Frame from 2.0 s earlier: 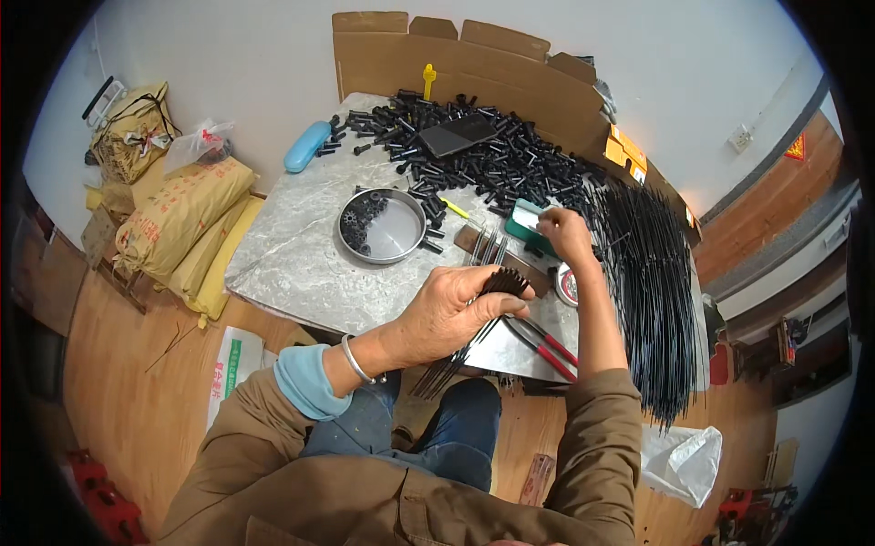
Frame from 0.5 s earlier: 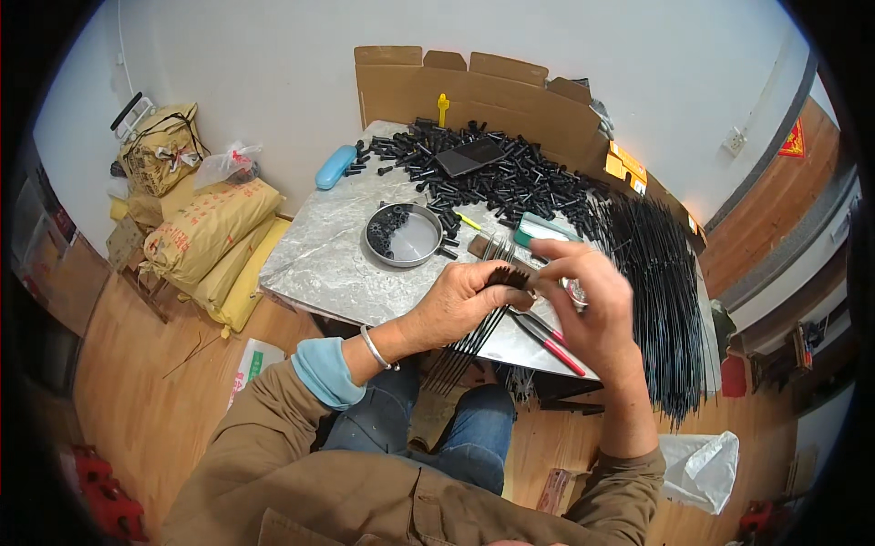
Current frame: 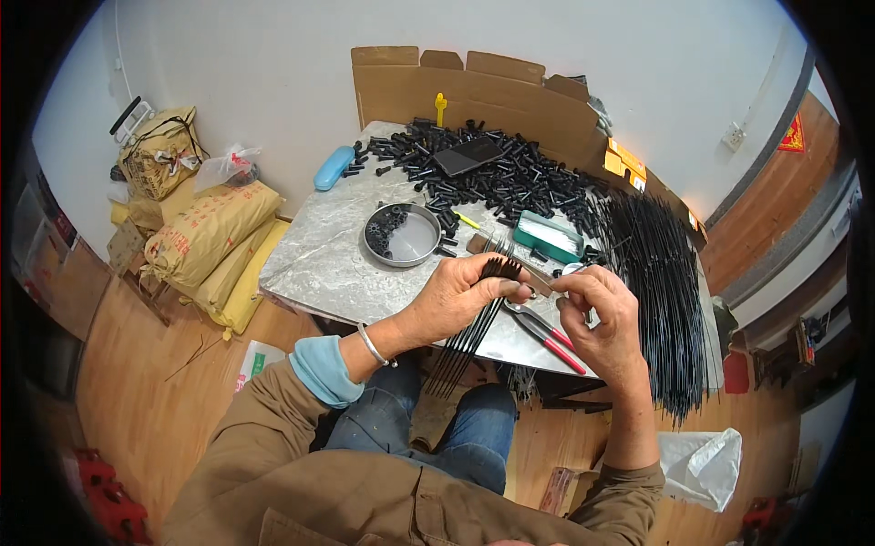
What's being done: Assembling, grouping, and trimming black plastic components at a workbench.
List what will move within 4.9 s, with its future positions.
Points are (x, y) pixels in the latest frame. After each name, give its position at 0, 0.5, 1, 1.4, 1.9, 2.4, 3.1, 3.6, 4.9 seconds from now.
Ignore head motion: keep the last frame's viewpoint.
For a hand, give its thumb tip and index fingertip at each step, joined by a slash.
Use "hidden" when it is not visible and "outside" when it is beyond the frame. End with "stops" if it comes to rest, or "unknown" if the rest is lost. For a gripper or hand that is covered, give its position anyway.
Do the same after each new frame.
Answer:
thin silver wire: (544, 281) (544, 282) (548, 278) (541, 286) (537, 281) (527, 277) hidden hidden (527, 345)
left hand: (512, 286)/(525, 281) (515, 286)/(526, 282) (518, 289)/(531, 286) (529, 303)/(539, 301) (527, 301)/(538, 296) (523, 298)/(535, 295) (525, 305)/(529, 304) (480, 360)/(499, 311) (475, 371)/(493, 307)
right hand: (575, 299)/(563, 286) (575, 302)/(563, 287) (576, 293)/(571, 282) (554, 291)/(558, 283) (547, 285)/(553, 278) (533, 283)/(539, 274) (512, 284)/(540, 271) (505, 251)/(518, 254) (566, 228)/(571, 227)

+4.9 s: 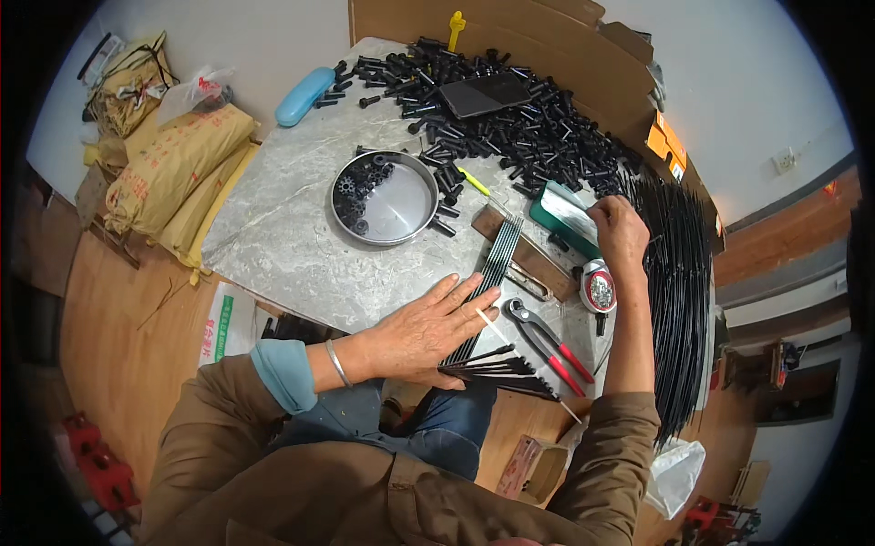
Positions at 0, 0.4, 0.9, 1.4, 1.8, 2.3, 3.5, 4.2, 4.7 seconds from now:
bundle of black umbrella ribs: (473, 325) (474, 316) (475, 309) (477, 310) (478, 311) (475, 324) (478, 327) (480, 323) (478, 343)
thin silver wire: (528, 366) (500, 386) (459, 369) (473, 368) (483, 366) (448, 401) (482, 395) (498, 395) (504, 363)
right hand: (595, 213)/(601, 212) (555, 255)/(549, 246) (553, 254)/(545, 245) (535, 232)/(531, 228) (577, 208)/(579, 205) (584, 228)/(586, 225) (544, 244)/(542, 235) (553, 245)/(551, 245) (516, 293)/(503, 274)

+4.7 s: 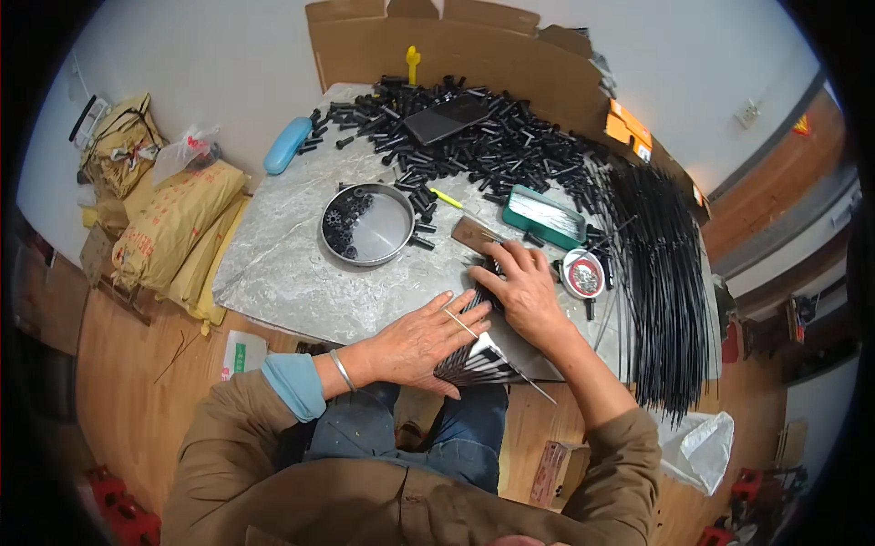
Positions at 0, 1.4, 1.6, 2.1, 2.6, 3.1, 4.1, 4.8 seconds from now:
bundle of black umbrella ribs: (472, 341) (505, 343) (504, 318) (433, 394) (444, 461) (435, 465) (442, 456) (448, 450)
thin silver wire: (499, 356) hidden hidden (427, 385) (461, 406) (454, 403) (476, 404) (479, 409)
thin silver wire: hidden hidden hidden (430, 380) (466, 400) (456, 396) (477, 398) (482, 403)
left hand: (455, 396)/(487, 325) (459, 399)/(460, 406) (484, 385)/(491, 386) (445, 412)/(457, 407) (469, 419)/(486, 426) (467, 419)/(477, 402) stops
right hand: (500, 290)/(484, 274) (403, 469)/(399, 445) (409, 427)/(405, 403) (395, 474)/(390, 452) (598, 478)/(512, 425) (497, 409)/(500, 401) (500, 410)/(502, 413) (492, 416)/(481, 405)

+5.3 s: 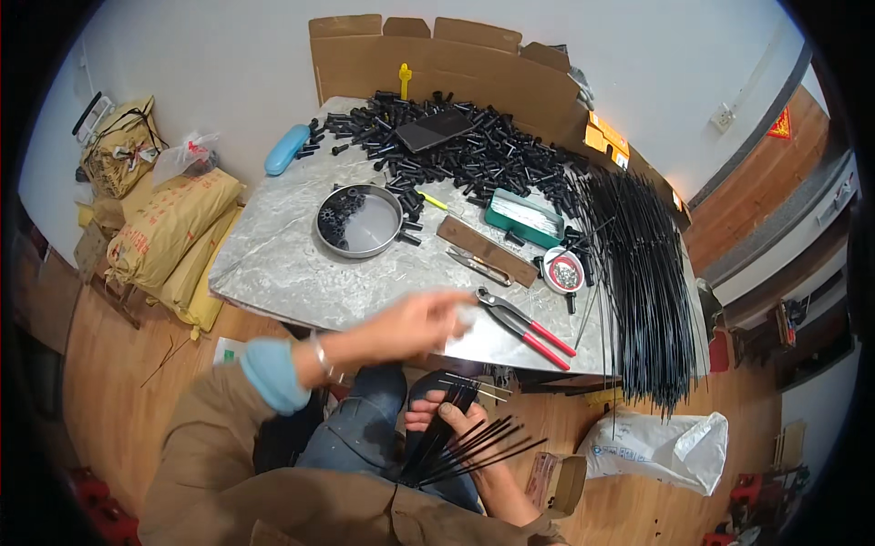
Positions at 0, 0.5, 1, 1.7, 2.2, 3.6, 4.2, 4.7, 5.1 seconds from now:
bundle of black umbrella ribs: (440, 434) (456, 420) (453, 425) (449, 428) (420, 449) (401, 446) (403, 444) (407, 444) (411, 442)
thin silver wire: (473, 389) (470, 388) (467, 387) (462, 390) (458, 394) (431, 389) stops
thin silver wire: (477, 382) (474, 382) (471, 381) (466, 382) (461, 383) (429, 379) (433, 378) (441, 383) (443, 382)
black plastic umbrella runner: hidden hidden (466, 134) (436, 254) (405, 381) (377, 348) (384, 351) (383, 352) (372, 353)
left hand: (469, 322)/(479, 303) (544, 184)/(544, 182) (483, 118)/(480, 125) (470, 237)/(468, 228) (418, 416)/(413, 409) (410, 363)/(411, 355) (417, 369)/(415, 361) (418, 367)/(418, 365) (404, 363)/(407, 357)
right hand: (442, 405)/(427, 395) (449, 400)/(436, 396) (451, 401)/(436, 397) (460, 397)/(441, 396) (434, 405)/(414, 396) (412, 405)/(402, 403) (415, 404)/(405, 404) (411, 406)/(410, 398) (414, 405)/(410, 393)

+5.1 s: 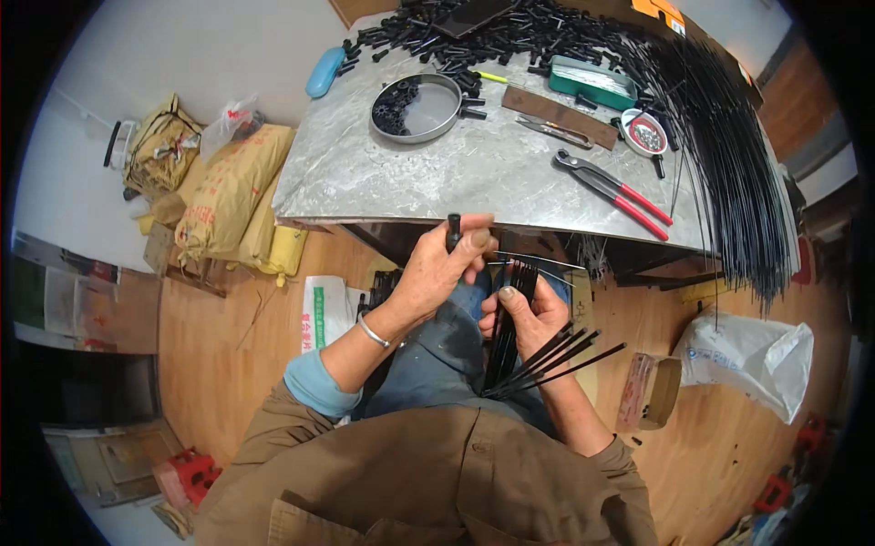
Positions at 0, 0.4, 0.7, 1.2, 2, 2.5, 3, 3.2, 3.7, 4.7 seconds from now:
thin silver wire: (535, 257) (527, 257) (517, 252) (510, 261) (511, 272) (532, 262) (525, 260) (520, 258) stops
black plastic umbrella runner: (454, 233) (458, 255) (460, 253) (458, 258) (467, 271) (473, 263) (511, 220) stops
left hand: (489, 238)/(493, 234) (500, 269)/(497, 256) (496, 266)/(501, 256) (492, 265)/(502, 257) (499, 280)/(501, 273) (509, 265)/(509, 265) (523, 213)/(535, 240) (524, 219)/(537, 220) (510, 213)/(536, 206) (513, 212)/(534, 203)
right hand: (505, 287)/(501, 275) (497, 296)/(493, 293) (493, 291)/(486, 300) (500, 292)/(491, 307) (503, 305)/(485, 316) (504, 292)/(509, 276) (504, 282)/(506, 276) (503, 282)/(503, 276) (506, 279)/(506, 273) (509, 274)/(511, 272)

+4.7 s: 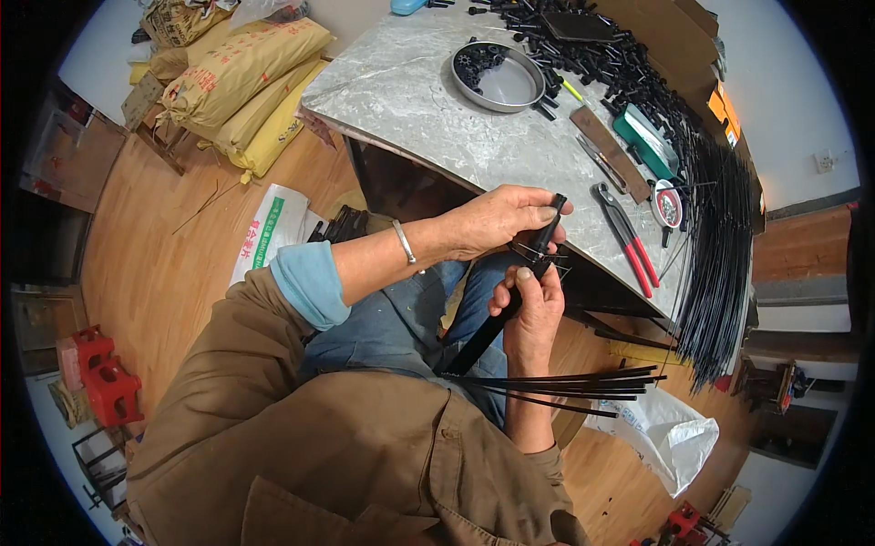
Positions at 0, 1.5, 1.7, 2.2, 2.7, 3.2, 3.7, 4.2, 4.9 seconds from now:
thin silver wire: (540, 254) (542, 253) (543, 254) (541, 252) (542, 252) (543, 255) (545, 258) (542, 270) (549, 275)
black plastic umbrella runner: (550, 221) (548, 219) (548, 218) (546, 219) (546, 221) (547, 225) (548, 228) (557, 242) (561, 246)
left hand: (558, 216)/(570, 216) (561, 218)/(570, 221) (561, 230)/(564, 219) (550, 223)/(564, 217) (550, 224)/(564, 220) (538, 248)/(543, 235) (532, 269)/(538, 256) (536, 280)/(549, 264) (537, 274)/(546, 256)
right hand: (524, 267)/(524, 266) (525, 267)/(524, 261) (522, 267)/(521, 261) (523, 267)/(522, 261) (524, 266)/(522, 262) (524, 270)/(521, 254) (521, 273)/(517, 262) (525, 295)/(512, 284) (526, 295)/(518, 283)

